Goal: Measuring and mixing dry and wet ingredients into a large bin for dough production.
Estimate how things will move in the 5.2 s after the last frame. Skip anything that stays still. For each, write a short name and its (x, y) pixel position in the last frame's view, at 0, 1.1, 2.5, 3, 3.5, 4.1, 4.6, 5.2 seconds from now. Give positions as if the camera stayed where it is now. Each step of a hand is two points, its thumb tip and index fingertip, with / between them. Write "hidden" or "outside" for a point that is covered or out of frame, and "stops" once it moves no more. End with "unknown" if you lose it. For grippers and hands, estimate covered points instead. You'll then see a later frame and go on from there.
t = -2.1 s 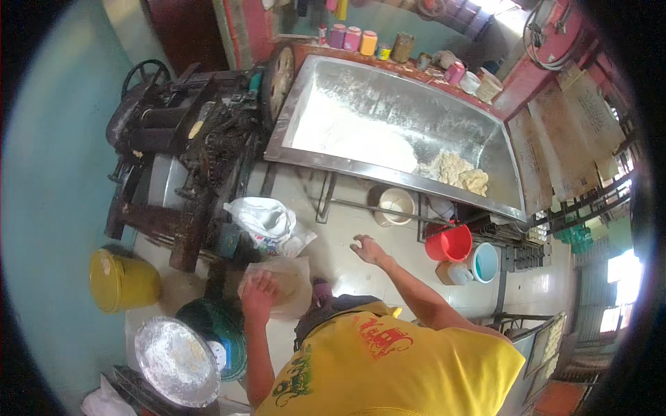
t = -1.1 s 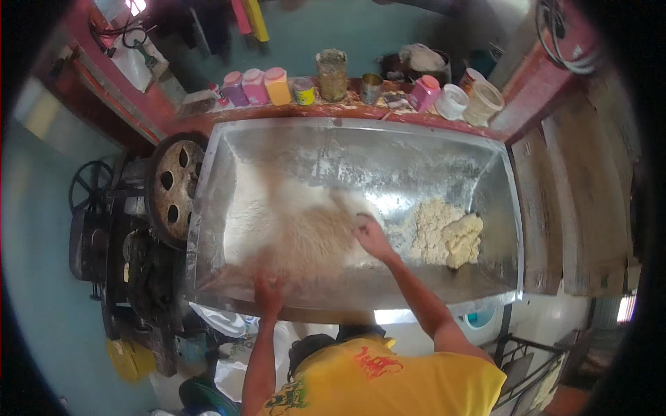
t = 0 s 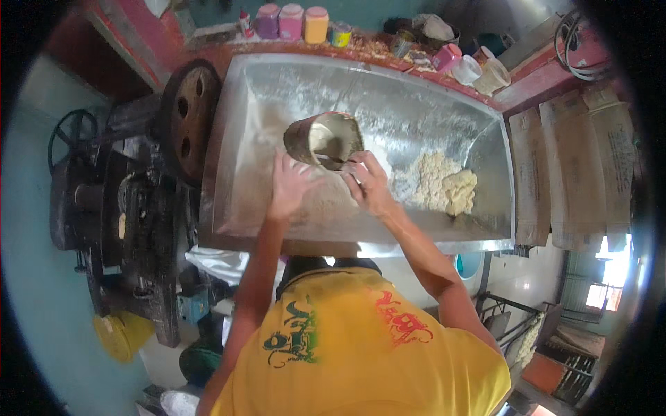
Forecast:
worn brownish plastic cup: (323, 141) (379, 225) (504, 272) (503, 272) (493, 282) (492, 290) (472, 298) (389, 311)
metal spoon: (333, 159) (400, 224) hidden hidden hidden hidden hidden hidden
gold foil yeast pouch: hidden hidden (524, 200) (524, 200) (520, 191) (539, 229) (552, 265) (518, 288)
left hand: (281, 153)/(306, 146) (364, 236)/(347, 213) (503, 290)/(507, 265) (504, 289)/(505, 264) (494, 295)/(492, 276) (495, 300)/(485, 285) (476, 308)/(460, 291) (404, 319)/(370, 306)
right hand: (345, 175)/(346, 168) (414, 212)/(402, 206) (531, 271)/(525, 266) (511, 237)/(505, 235) (508, 192)/(507, 189) (529, 179)/(527, 174) (563, 256)/(564, 247) (559, 278)/(552, 266)

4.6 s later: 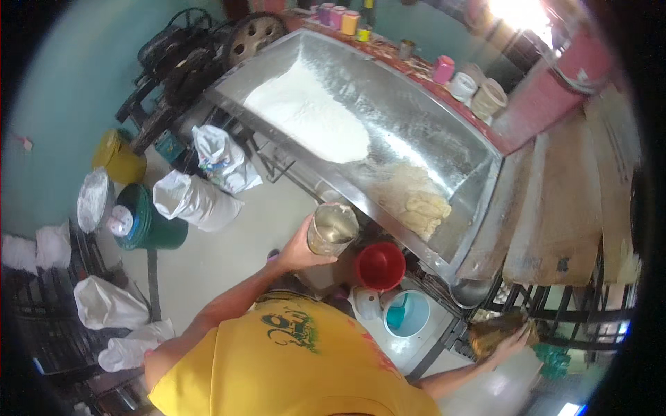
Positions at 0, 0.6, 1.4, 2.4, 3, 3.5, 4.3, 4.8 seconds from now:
worn brownish plastic cup: (332, 229) (240, 146) (200, 81) (205, 70) stops
gold foil yeast pouch: (499, 332) (377, 200) (275, 42) (234, 34) (251, 55) (245, 35) (214, 33) (206, 36)
left hand: (335, 259)/(323, 211) (249, 174)/(237, 138) (215, 89)/(195, 80) (212, 85)/(196, 79) (281, 61)/(280, 66) (249, 17)/(254, 19) (201, 45)/(205, 45) (201, 56)/(204, 61)
right hand: (521, 330)/(528, 322) (467, 226)/(460, 210) (325, 40)/(319, 44) (268, 41)/(264, 46) (266, 64)/(266, 65) (280, 69)/(273, 67) (263, 36)/(266, 35) (253, 21)/(254, 20)

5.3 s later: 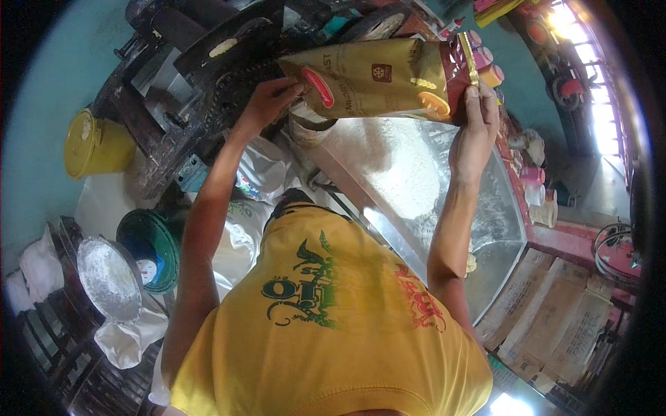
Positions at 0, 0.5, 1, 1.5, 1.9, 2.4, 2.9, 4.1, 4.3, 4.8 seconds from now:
worn brownish plastic cup: (309, 125) (309, 125) (309, 125) (309, 125) (309, 125) (309, 125) (309, 125) (309, 125) (309, 125) (324, 123)
metal spoon: hidden hidden hidden hidden hidden (329, 112) (329, 112) (329, 112) (329, 112) (358, 140)
gold foil yeast pouch: (377, 80) (368, 66) (375, 81) (194, 188) (235, 194) (249, 162) (244, 163) (258, 168) stops
left hand: (299, 88)/(303, 89) (294, 86)/(299, 88) (277, 84)/(282, 81) (131, 223)/(140, 217) (213, 202)/(214, 205) (242, 157)/(231, 164) (235, 160)/(221, 165) (268, 160)/(252, 151) (279, 152)/(258, 136) (334, 149)/(315, 104)
right hand: (471, 88)/(466, 76) (463, 70)/(458, 60) (477, 103)/(473, 92) (354, 202)/(345, 195) (378, 195)/(372, 190) (384, 212)/(380, 209) (371, 213)/(368, 210) (367, 196)/(365, 189) (362, 154)/(362, 145) (342, 119)/(340, 112)

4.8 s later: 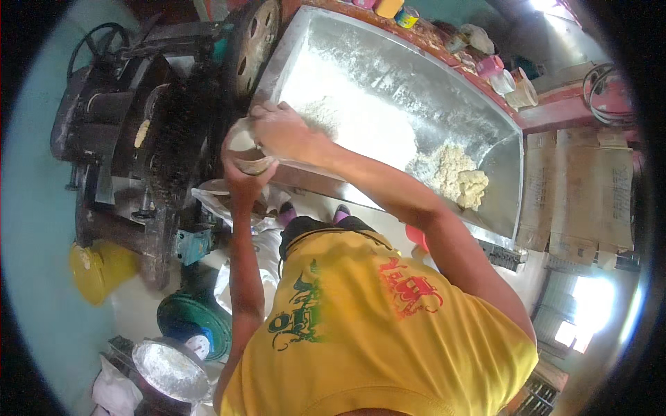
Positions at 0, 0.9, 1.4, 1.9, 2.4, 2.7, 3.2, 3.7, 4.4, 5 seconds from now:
worn brownish plastic cup: (250, 148) (330, 164) (334, 164) (334, 164) (336, 165) (334, 165) (336, 167) (335, 170) (334, 171) (341, 163)
metal spoon: (290, 142) (359, 157) (363, 147) (361, 144) (359, 153) (361, 146) (361, 151) (361, 152) (359, 162) (369, 159)
left hand: (275, 162)/(234, 135) (328, 189)/(309, 145) (332, 187)/(314, 144) (333, 188)/(313, 145) (334, 190)/(316, 146) (334, 189)/(314, 146) (332, 189)/(317, 146) (332, 193)/(316, 149) (335, 195)/(315, 150) (338, 190)/(321, 145)
right hand: (262, 134)/(257, 129) (376, 146)/(364, 146) (372, 147)/(360, 148) (376, 147)/(364, 148) (375, 149)/(363, 151) (376, 149)/(364, 151) (371, 153)/(361, 155) (376, 155)/(364, 155) (376, 158)/(364, 159) (379, 154)/(368, 153)

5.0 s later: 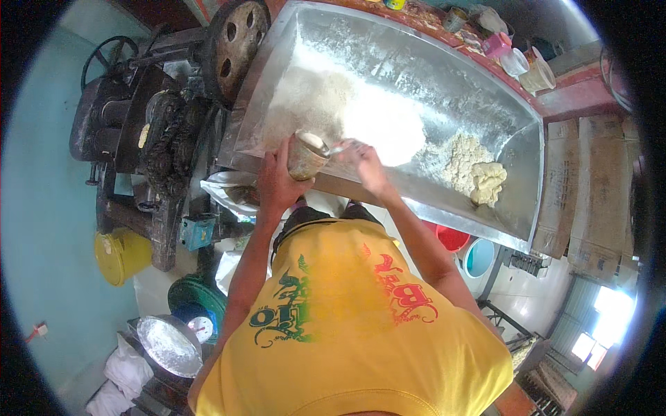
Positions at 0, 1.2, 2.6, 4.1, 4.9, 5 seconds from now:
worn brownish plastic cup: (307, 155) (308, 147) (301, 136) (303, 135) (308, 124) (323, 130)
metal spoon: (338, 150) (323, 137) (324, 130) (327, 112) (346, 115) (348, 125)
left hand: (310, 182)/(288, 138) (304, 172)/(295, 123) (299, 163)/(284, 116) (308, 167)/(286, 119) (308, 152)/(295, 101) (318, 155)/(311, 103)
right hand: (352, 143)/(342, 144) (338, 132)/(329, 134) (343, 122)/(335, 124) (339, 107)/(328, 113) (365, 113)/(355, 111) (359, 120)/(349, 118)

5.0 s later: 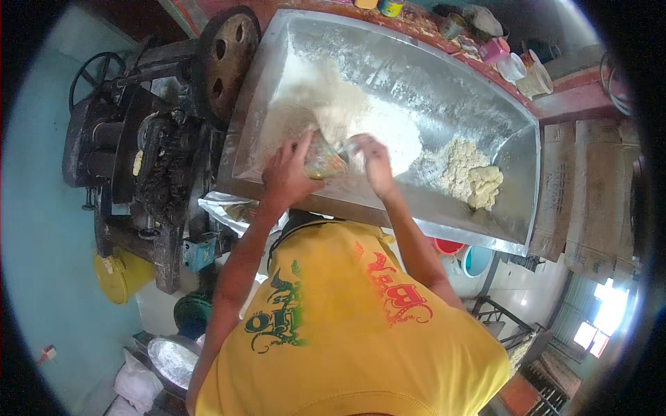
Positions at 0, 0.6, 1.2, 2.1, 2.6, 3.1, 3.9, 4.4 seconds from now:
worn brownish plastic cup: (324, 157) (346, 154) (308, 160) (306, 163) (338, 166) (309, 171) (312, 169) (352, 170)
metal spoon: (349, 151) (368, 144) (321, 153) (349, 144) (356, 164) (351, 161) (343, 155) (366, 163)
left hand: (319, 182)/(310, 130) (341, 181)/(332, 130) (305, 186)/(289, 140) (304, 189)/(294, 143) (328, 190)/(323, 143) (305, 194)/(293, 145) (311, 193)/(303, 147) (340, 190)/(345, 143)
right hand: (360, 145)/(349, 143) (385, 137)/(373, 139) (337, 145)/(327, 149) (374, 144)/(361, 148) (369, 156)/(358, 160) (337, 156)/(329, 162) (360, 154)/(350, 158) (372, 159)/(362, 161)

